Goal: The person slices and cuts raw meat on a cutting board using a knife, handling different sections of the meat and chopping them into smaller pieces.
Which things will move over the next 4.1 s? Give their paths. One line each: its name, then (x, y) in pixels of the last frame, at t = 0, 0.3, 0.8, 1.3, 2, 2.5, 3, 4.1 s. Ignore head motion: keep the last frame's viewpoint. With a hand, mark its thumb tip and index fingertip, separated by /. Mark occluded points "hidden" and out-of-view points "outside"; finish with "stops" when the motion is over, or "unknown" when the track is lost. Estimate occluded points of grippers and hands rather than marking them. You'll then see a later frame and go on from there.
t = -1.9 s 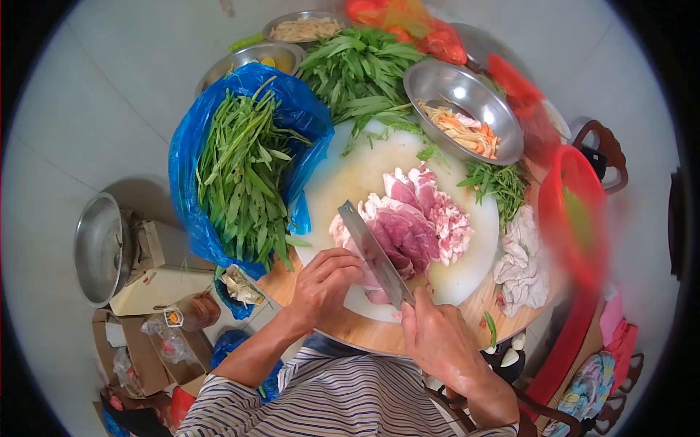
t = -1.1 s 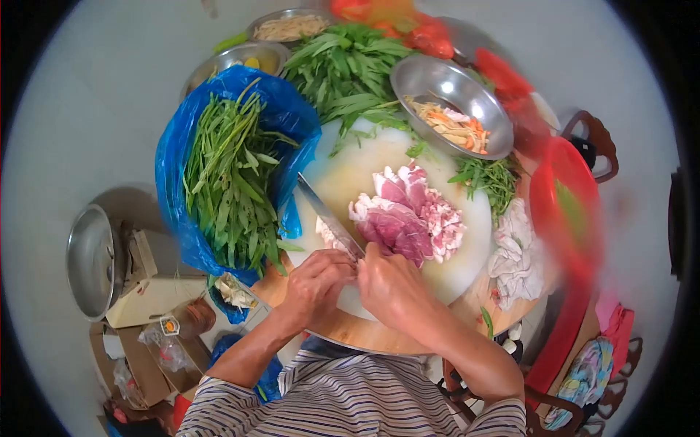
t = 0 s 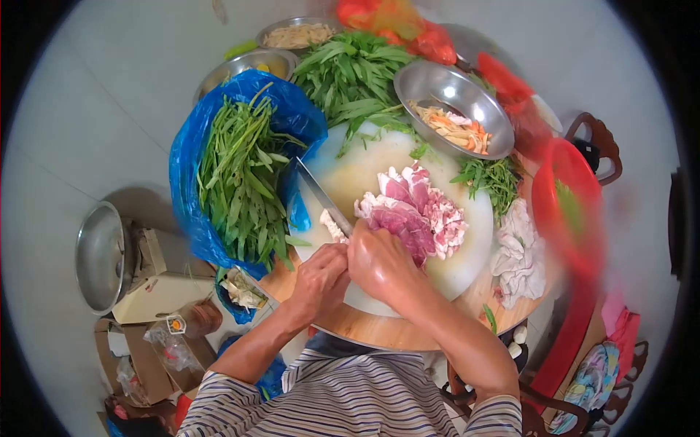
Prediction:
steel cleaver: (324, 199) (341, 219) (325, 184) (337, 200) (390, 218) (392, 269) (385, 271) (415, 248)
fatty strip of raw meat: (334, 229) (343, 239) (336, 227) (347, 242) (347, 247) (351, 251) (350, 250) (351, 256)
left hand: (354, 271)/(354, 262) (353, 272)/(355, 263) (355, 271)/(360, 265) (356, 270)/(357, 266) (353, 282)/(358, 275) (365, 297)/(375, 289) (368, 296)/(374, 291) (361, 294)/(367, 291)
right hand: (358, 248)/(368, 246) (369, 265)/(380, 265) (351, 225)/(359, 226) (367, 238)/(378, 241) (423, 266)/(431, 270) (417, 321)/(428, 320) (407, 324)/(418, 323) (438, 304)/(446, 305)

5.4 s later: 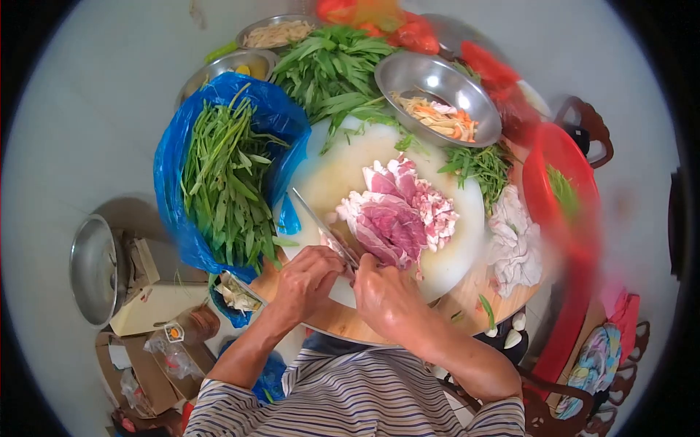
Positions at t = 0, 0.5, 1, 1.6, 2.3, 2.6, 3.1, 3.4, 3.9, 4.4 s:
steel cleaver: (325, 229) (339, 235) (351, 256) (373, 195) (366, 206) (360, 173) (421, 274) (422, 253) (398, 232) (403, 286)
fatty strip of raw meat: (331, 244) (334, 249) (337, 255) (343, 264) (351, 254) (353, 243) (366, 237) (367, 236) (347, 258) hidden
pile of raw meat slices: (386, 226) (386, 226) (386, 226) (397, 209) (387, 199) (379, 197) (392, 202) (392, 202) (388, 199) (380, 198)
left hand: (338, 271)/(342, 268) (341, 271)/(345, 271) (339, 273)/(344, 271) (338, 278)/(342, 271) (349, 265)/(349, 246) (354, 245)/(336, 229) (352, 247)/(358, 231) (345, 252)/(356, 240) (365, 303)/(372, 289) (341, 264)/(339, 243)
right hand: (365, 281)/(373, 274) (368, 284)/(382, 284) (391, 309)/(397, 303) (406, 246)/(414, 248) (411, 234)/(420, 232) (397, 214)/(404, 212) (463, 314)/(471, 315) (461, 292)/(465, 287) (437, 266)/(442, 269) (444, 322)/(452, 322)

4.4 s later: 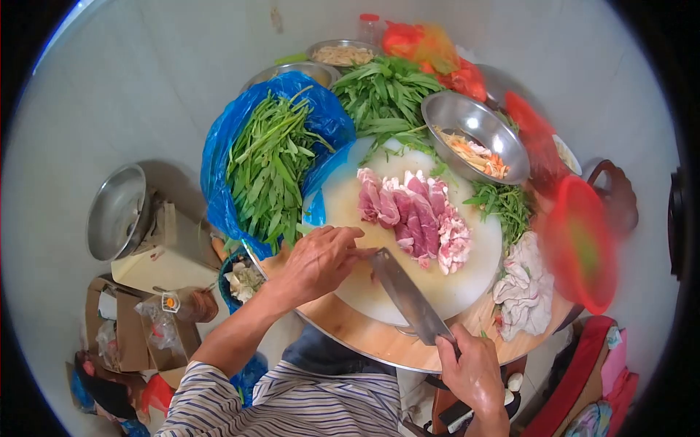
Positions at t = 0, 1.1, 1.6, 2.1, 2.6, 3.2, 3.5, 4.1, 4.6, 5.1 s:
steel cleaver: (408, 295) (432, 280) (433, 287) (411, 281) (389, 278) (393, 296) (369, 249) (375, 276) (379, 260) (377, 248)
small lean piece of raw meat: hidden (380, 249) (389, 273) (379, 279) (379, 277) (378, 277) (382, 277) (376, 271) (385, 280) (385, 273)
left hand: (354, 261)/(358, 239) (333, 242)/(338, 222) (373, 281)/(394, 268) (365, 290)/(382, 281) (362, 301)/(380, 284) (359, 300)/(378, 285) (358, 302)/(378, 285) (358, 302)/(378, 286) (356, 297)/(377, 283) (363, 293)/(382, 282)
right hand: (441, 340)/(449, 343) (456, 332)/(462, 333) (460, 334)/(468, 339) (441, 328)/(448, 331) (423, 327)/(434, 328) (428, 349)/(438, 349) (405, 297)/(412, 300) (417, 329)/(424, 326) (410, 313)/(421, 317) (410, 297)/(419, 303)

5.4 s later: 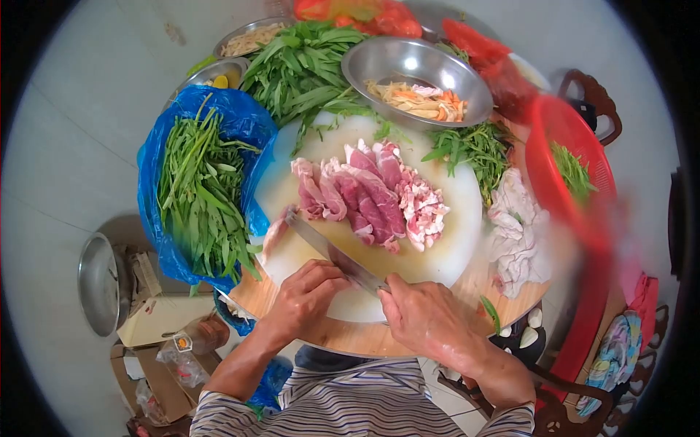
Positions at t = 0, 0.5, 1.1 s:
steel cleaver: (332, 252) (360, 266) (364, 288)
right hand: (382, 297)/(396, 296) (407, 316)/(423, 319) (415, 343)/(425, 337)

